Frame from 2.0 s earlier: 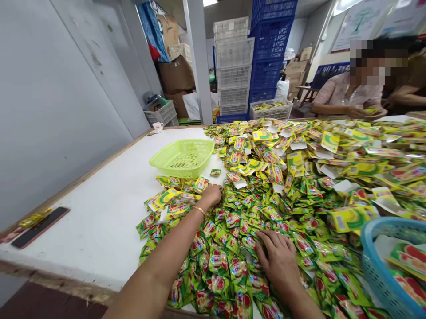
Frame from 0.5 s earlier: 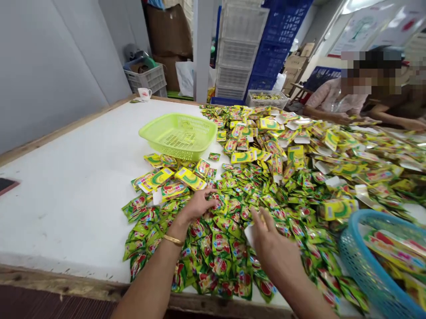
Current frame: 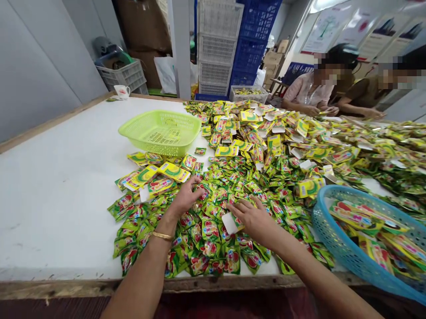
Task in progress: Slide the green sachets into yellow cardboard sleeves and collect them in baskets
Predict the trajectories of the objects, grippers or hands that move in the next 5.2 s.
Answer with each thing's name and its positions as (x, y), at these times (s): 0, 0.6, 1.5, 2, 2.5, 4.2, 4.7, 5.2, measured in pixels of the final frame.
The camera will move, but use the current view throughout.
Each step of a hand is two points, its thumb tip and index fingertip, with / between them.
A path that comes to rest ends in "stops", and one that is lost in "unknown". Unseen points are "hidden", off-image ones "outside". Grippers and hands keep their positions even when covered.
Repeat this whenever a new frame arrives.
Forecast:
yellow cardboard sleeve: (233, 222) (228, 212) (229, 210) (228, 215) (225, 217) (235, 209) (247, 204) hidden
yellow cardboard sleeve: (174, 172) (174, 172) (174, 172) (174, 172) (174, 172) (174, 172) (174, 172) (191, 173)
bunch of green sachets: (201, 190) (213, 195) (219, 201) (220, 206) hidden hidden hidden hidden
left hand: (205, 190)/(203, 185) (217, 195)/(218, 185) (223, 199)/(225, 196) (226, 204)/(229, 209) (222, 207)/(227, 211) (228, 208)/(224, 214) (225, 199)/(231, 199) (199, 174)/(201, 171)
right hand: (244, 224)/(227, 204) (226, 214)/(225, 192) (226, 214)/(226, 192) (224, 220)/(228, 197) (222, 222)/(225, 200) (230, 216)/(235, 195) (243, 213)/(251, 192) unknown

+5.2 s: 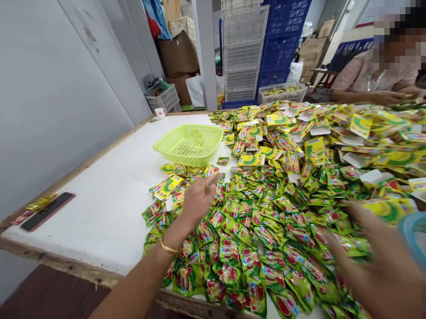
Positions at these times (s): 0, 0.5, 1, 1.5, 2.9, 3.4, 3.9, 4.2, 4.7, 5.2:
yellow cardboard sleeve: (208, 186) (272, 220) (266, 215) (261, 223) (263, 227) (261, 226) (260, 226) (261, 230) stops
bunch of green sachets: hidden hidden (221, 187) (253, 199) (255, 211) hidden hidden hidden hidden hidden
left hand: (216, 188)/(219, 184) (214, 176)/(217, 176) (222, 191)/(219, 188) (259, 203)/(256, 201) (258, 210)/(258, 213) unknown

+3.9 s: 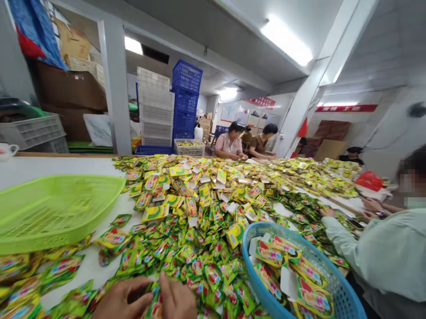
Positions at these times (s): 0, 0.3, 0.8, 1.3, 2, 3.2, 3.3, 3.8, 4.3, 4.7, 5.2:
yellow cardboard sleeve: (155, 304) (151, 313) (152, 314) (153, 313) (153, 307) hidden hidden hidden hidden hidden hidden
yellow cardboard sleeve: (114, 239) (114, 239) (114, 239) (114, 239) (114, 239) (161, 246) (156, 252) (168, 252) (162, 277) (145, 300) (139, 306)
bunch of green sachets: hidden hidden hidden hidden hidden hidden hidden (101, 274) (86, 283) (70, 306) (95, 288)
right hand: (146, 307)/(158, 271) outside/(158, 275) outside/(158, 275) outside/(157, 278) outside/(163, 270) (178, 280)/(181, 247) (161, 279)/(165, 248) (162, 258)/(167, 241) (156, 291)/(161, 258) (140, 315)/(144, 279) outside/(141, 283)

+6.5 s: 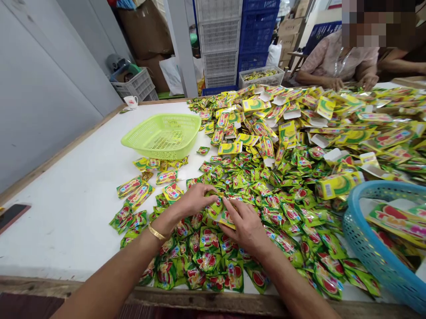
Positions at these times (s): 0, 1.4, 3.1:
left hand: (218, 198)/(221, 201) (222, 208)/(216, 219) (184, 168)/(185, 168)
right hand: (222, 221)/(224, 197) (222, 222)/(224, 200) (280, 216)/(281, 194)

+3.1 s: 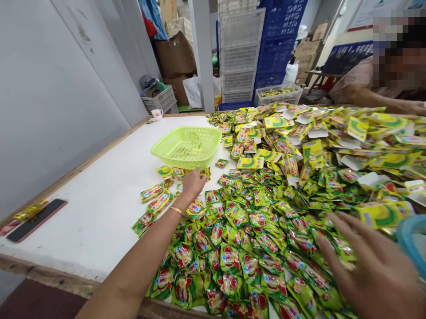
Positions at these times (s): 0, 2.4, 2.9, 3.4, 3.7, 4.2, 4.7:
yellow cardboard sleeve: (250, 163) hidden (245, 218) (238, 215) (231, 220) (236, 221) (235, 223)
bunch of green sachets: (204, 174) hidden hidden (219, 205) (218, 205) (226, 205) (226, 208)

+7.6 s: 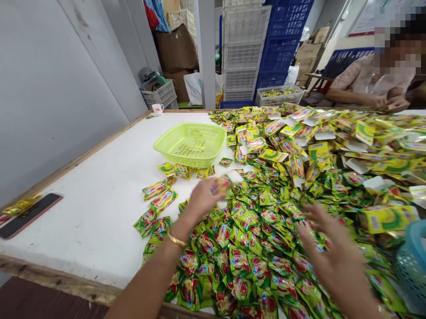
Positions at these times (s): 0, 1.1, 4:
yellow cardboard sleeve: (221, 185) (264, 227) (262, 224)
left hand: (227, 198)/(222, 185) (225, 186)/(224, 190) (256, 217)/(252, 212)
right hand: (285, 226)/(297, 200) (260, 234)/(264, 210) (242, 230)/(252, 205)

